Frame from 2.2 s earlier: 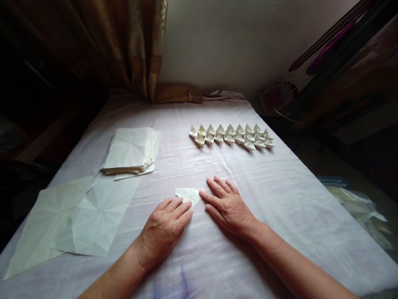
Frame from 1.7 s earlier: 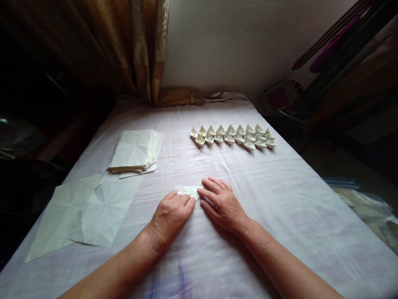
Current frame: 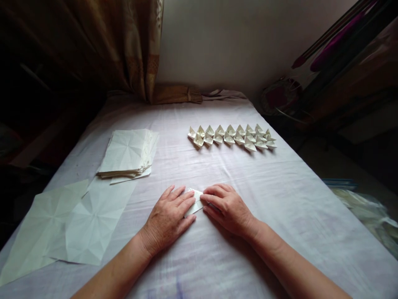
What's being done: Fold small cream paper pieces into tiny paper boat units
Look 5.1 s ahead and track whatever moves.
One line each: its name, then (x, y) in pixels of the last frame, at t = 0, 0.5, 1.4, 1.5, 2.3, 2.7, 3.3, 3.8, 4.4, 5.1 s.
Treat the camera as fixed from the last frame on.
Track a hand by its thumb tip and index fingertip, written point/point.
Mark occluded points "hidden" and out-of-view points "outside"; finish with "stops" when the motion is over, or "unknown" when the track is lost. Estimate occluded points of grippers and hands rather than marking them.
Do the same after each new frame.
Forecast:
small folded cream paper piece: (195, 202) (194, 200) (193, 200) (193, 199) (193, 200) (193, 200) (191, 203) (193, 203) (198, 198) (191, 192)
left hand: (192, 215)/(196, 201) (189, 206)/(193, 201) (187, 204)/(189, 206) (188, 206)/(188, 206) (184, 200)/(182, 206) (182, 201)/(183, 200) (181, 202)/(183, 200) (179, 202)/(187, 188) (194, 196)/(196, 192) (182, 193)/(186, 189)
right hand: (205, 204)/(200, 199) (203, 205)/(198, 201) (200, 201)/(197, 199) (201, 199)/(198, 199) (201, 192)/(205, 197) (204, 188)/(207, 191) (200, 194)/(203, 179) (205, 192)/(206, 178) (210, 187)/(207, 177) (202, 190)/(198, 195)

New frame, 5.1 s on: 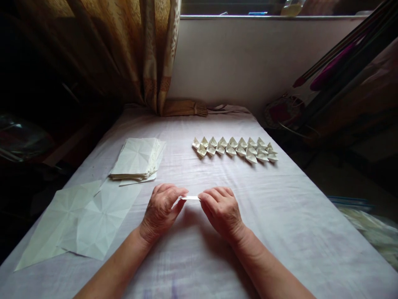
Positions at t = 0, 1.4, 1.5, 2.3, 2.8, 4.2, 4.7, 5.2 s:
small folded cream paper piece: (192, 198) (186, 207) (186, 207) (186, 207) (186, 206) (185, 208) (189, 206) (186, 198)
left hand: (184, 198)/(187, 194) (175, 212)/(174, 217) (175, 211)/(174, 216) (174, 212)/(174, 215) (178, 213)/(184, 212) (163, 227)/(178, 220) (180, 212)/(179, 215) (176, 199)/(176, 206)
right hand: (202, 197)/(198, 201) (196, 202)/(201, 207) (196, 201)/(201, 207) (196, 202)/(200, 204) (188, 208)/(195, 206) (196, 205)/(198, 194) (195, 212)/(194, 203) (193, 200)/(189, 197)

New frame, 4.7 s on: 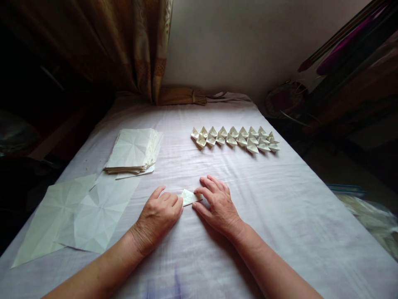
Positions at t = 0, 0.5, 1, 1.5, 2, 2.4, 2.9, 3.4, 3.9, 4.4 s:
small folded cream paper piece: (189, 198) (185, 190) (185, 172) (184, 175) (188, 173) (185, 171) (186, 165) (186, 166) (190, 171) (190, 170)
left hand: (181, 204)/(179, 207) (176, 191)/(175, 198) (181, 166)/(180, 171) (181, 165)/(181, 176) (181, 169)/(183, 168) (179, 165)/(180, 166) (179, 163)/(182, 165) (179, 166)/(184, 166) (182, 169)/(181, 171) (181, 171)/(182, 172)
right hand: (195, 203)/(195, 195) (193, 192)/(189, 189) (192, 169)/(191, 174) (191, 172)/(188, 176) (193, 167)/(192, 169) (192, 173)/(187, 163) (194, 165)/(189, 165) (194, 166)/(191, 171) stops

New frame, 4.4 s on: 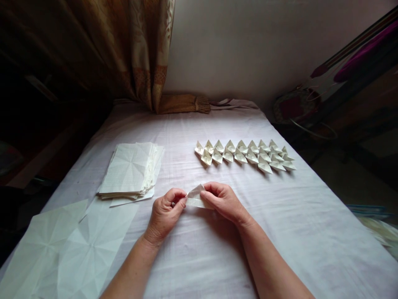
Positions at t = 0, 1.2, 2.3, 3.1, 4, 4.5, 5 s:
small folded cream paper piece: (197, 198) (196, 201) (191, 192) (189, 203) (194, 211) (196, 210) (188, 209)
left hand: (186, 199)/(186, 199) (189, 201)/(189, 205) (188, 194)/(181, 199) (180, 205)/(181, 196) (183, 210)/(197, 202) (182, 209)/(198, 204) (176, 224)/(180, 211)
right hand: (201, 194)/(198, 196) (201, 195)/(197, 197) (203, 192)/(198, 184) (202, 200)/(200, 203) (203, 212)/(197, 205) (207, 211)/(200, 205) (204, 214)/(199, 207)

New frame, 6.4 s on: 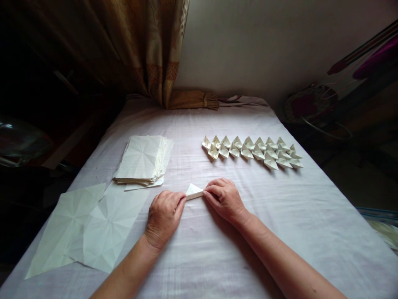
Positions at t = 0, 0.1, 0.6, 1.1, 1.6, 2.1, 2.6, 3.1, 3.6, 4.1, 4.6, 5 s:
small folded cream paper piece: (194, 192) (193, 192) (193, 192) (192, 191) (196, 197) (194, 202) (193, 202) (194, 201) (194, 202) (194, 201) (197, 203) (196, 199)
left hand: (183, 198)/(185, 198) (183, 196)/(184, 196) (183, 196)/(184, 194) (184, 198)/(185, 194) (183, 196)/(186, 200) (184, 200)/(185, 200) (183, 196)/(183, 198) (185, 195)/(183, 198) (185, 195)/(184, 197) (186, 197)/(186, 201) (189, 193)/(186, 192) (191, 192)/(188, 198)
right hand: (204, 191)/(205, 195) (204, 189)/(207, 195) (204, 188)/(204, 188) (201, 193)/(201, 191) (205, 194)/(205, 197) (205, 197)/(203, 200) (203, 196)/(204, 198) (204, 196)/(205, 194) (205, 196)/(206, 197) (205, 198)/(205, 197) (209, 199)/(210, 195) (210, 198)/(209, 195)

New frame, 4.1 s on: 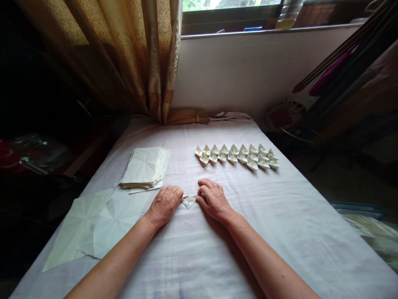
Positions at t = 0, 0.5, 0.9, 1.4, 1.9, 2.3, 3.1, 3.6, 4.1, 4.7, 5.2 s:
small folded cream paper piece: (189, 200) (191, 200) (189, 197) (190, 199) (190, 198) (190, 198) (193, 191) (189, 193) stops
left hand: (181, 196)/(182, 200) (183, 191)/(182, 193) (185, 190)/(183, 197) (185, 195)/(181, 201) (185, 193)/(181, 199) (186, 195)/(183, 198) (184, 193)/(187, 192) (181, 193)/(180, 193) (181, 193)/(181, 192) (181, 197)/(181, 194) (183, 195)/(182, 188)

